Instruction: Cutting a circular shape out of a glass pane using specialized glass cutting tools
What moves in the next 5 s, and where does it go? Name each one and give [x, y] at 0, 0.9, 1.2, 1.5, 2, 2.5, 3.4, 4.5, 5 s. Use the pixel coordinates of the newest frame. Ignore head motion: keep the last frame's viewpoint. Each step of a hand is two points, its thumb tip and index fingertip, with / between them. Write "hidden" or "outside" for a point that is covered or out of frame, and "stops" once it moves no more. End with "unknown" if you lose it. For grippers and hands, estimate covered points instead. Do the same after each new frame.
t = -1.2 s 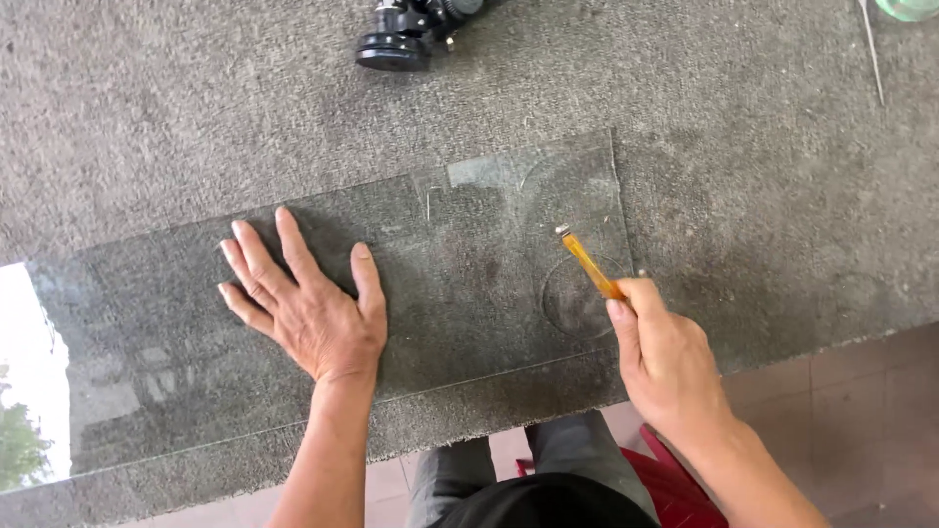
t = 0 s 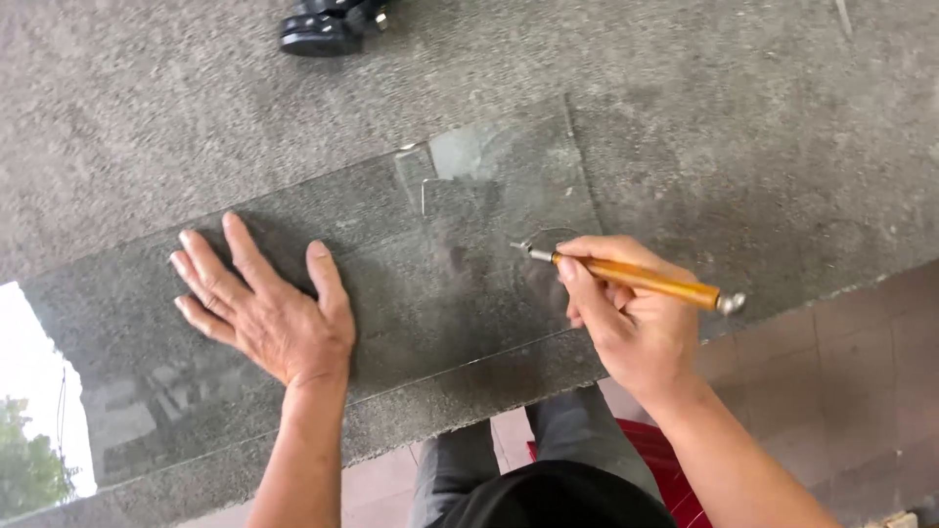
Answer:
yellow-handled glass cutter: [631, 276] [573, 285] [571, 300] [555, 298] [564, 294] [571, 325] [586, 395] [707, 292] [625, 246]
long glass pane: [301, 301] [301, 301] [301, 301] [301, 301] [301, 301] [301, 301] [301, 301] [301, 301] [174, 355]
left hand: [317, 244]/[227, 220] [314, 243]/[227, 218] [312, 241]/[225, 218] [315, 241]/[227, 218] [314, 240]/[225, 218] [317, 245]/[226, 218] [317, 244]/[227, 218] [405, 400]/[410, 384] [413, 354]/[441, 364]
right hand: [568, 265]/[563, 257] [522, 249]/[537, 271] [525, 260]/[536, 281] [516, 255]/[530, 280] [518, 252]/[534, 274] [528, 285]/[547, 309] [545, 350]/[559, 374] [664, 319]/[648, 293] [619, 277]/[608, 265]

